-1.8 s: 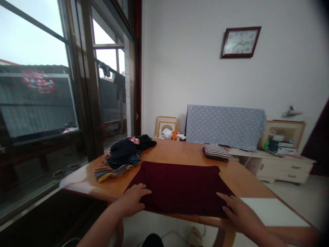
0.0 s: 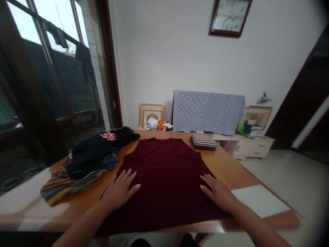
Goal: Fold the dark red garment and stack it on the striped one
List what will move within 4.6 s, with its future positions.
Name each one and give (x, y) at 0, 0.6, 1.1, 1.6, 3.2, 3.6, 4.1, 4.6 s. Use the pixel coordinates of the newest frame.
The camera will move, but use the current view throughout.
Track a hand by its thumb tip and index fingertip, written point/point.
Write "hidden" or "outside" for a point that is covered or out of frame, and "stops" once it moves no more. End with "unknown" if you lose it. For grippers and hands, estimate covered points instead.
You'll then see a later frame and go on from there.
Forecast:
dark red garment: (166, 180) (168, 180) (167, 181) (166, 181) (159, 173) stops
left hand: (139, 187)/(136, 174) (124, 189)/(121, 178) (106, 198)/(101, 203) (108, 199)/(102, 198) (139, 163)/(136, 167) (138, 164)/(137, 166) stops
right hand: (202, 187)/(200, 178) (225, 193)/(222, 188) (229, 200)/(233, 205) (232, 199)/(234, 194) unknown

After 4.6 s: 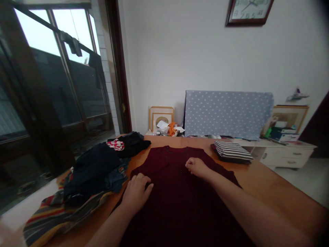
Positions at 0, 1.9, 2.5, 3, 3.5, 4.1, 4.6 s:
dark red garment: (180, 199) (176, 188) (174, 189) (171, 193) (173, 193) (174, 198) (188, 207)
left hand: (153, 185)/(152, 185) (150, 183)/(146, 176) (150, 184)/(146, 175) (147, 182)/(144, 181) (147, 181)/(145, 169) (149, 180)/(146, 175) (152, 180)/(146, 174)
right hand: (187, 166)/(187, 168) (166, 149)/(168, 150) (163, 146)/(164, 147) (154, 151)/(154, 152) (159, 151)/(159, 153) (181, 156)/(179, 157) (236, 176)/(233, 176)

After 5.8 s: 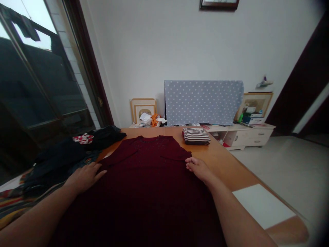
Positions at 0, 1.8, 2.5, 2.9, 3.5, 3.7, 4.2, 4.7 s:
dark red garment: (147, 192) (158, 169) (155, 169) (153, 170) (154, 168) (152, 170) (155, 170) (158, 168)
right hand: (188, 165)/(186, 162) (187, 164)/(185, 156) (192, 163)/(187, 160) (191, 163)/(186, 158) (190, 162)/(188, 160) (190, 161)/(188, 163) (189, 162)/(186, 155) (191, 160)/(188, 159)

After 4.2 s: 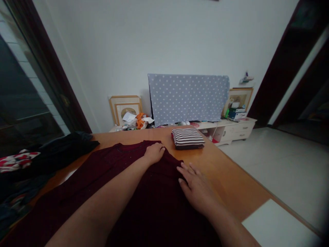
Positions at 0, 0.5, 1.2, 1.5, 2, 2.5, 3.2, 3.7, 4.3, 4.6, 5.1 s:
dark red garment: (134, 202) (137, 200) (131, 199) (119, 206) (117, 210) (124, 197) stops
left hand: (164, 149)/(164, 149) (169, 149)/(166, 147) (175, 164)/(174, 166) (174, 162)/(174, 163) (174, 167)/(175, 168) (165, 161)/(163, 159) (165, 146)/(159, 142) (162, 145)/(156, 141) (142, 165)/(136, 157) (112, 201)/(109, 184) (79, 233)/(82, 206)
right hand: (182, 180)/(178, 170) (185, 179)/(180, 175) (189, 175)/(185, 171) (182, 180)/(182, 170) (182, 181)/(184, 168) (185, 180)/(187, 171) (175, 185)/(174, 172) (175, 186)/(174, 172) (175, 188)/(175, 174) stops

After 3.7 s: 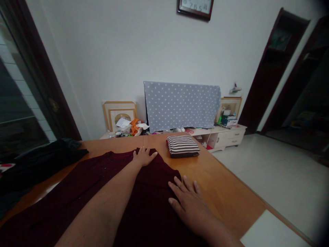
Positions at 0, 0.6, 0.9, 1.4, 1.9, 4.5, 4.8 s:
dark red garment: (116, 206) (116, 206) (116, 206) (116, 206) (116, 206) outside outside
left hand: (156, 153)/(150, 149) (135, 176)/(129, 167) (98, 222)/(96, 200) outside/(61, 230) outside/(61, 228) unknown
right hand: (170, 200)/(169, 184) (170, 202)/(170, 186) (171, 204)/(171, 187) (171, 204)/(171, 186) (177, 231)/(180, 203) unknown

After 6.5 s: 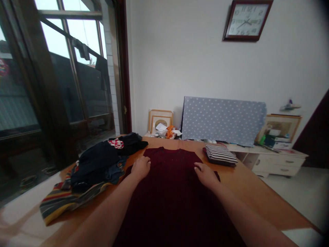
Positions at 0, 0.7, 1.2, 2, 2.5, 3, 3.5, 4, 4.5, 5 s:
dark red garment: (172, 196) (174, 181) (172, 184) (174, 193) (178, 227) (177, 224) (177, 228) (176, 229) (178, 226) (180, 224)
left hand: (150, 163)/(151, 163) (153, 152)/(154, 148) (155, 154)/(152, 147) (151, 157)/(152, 157) (132, 197)/(137, 191) (121, 244)/(127, 229) outside/(132, 241) outside/(129, 246) (136, 236)/(134, 234) (133, 181)/(135, 175)
right hand: (196, 168)/(194, 164) (196, 153)/(195, 153) unknown

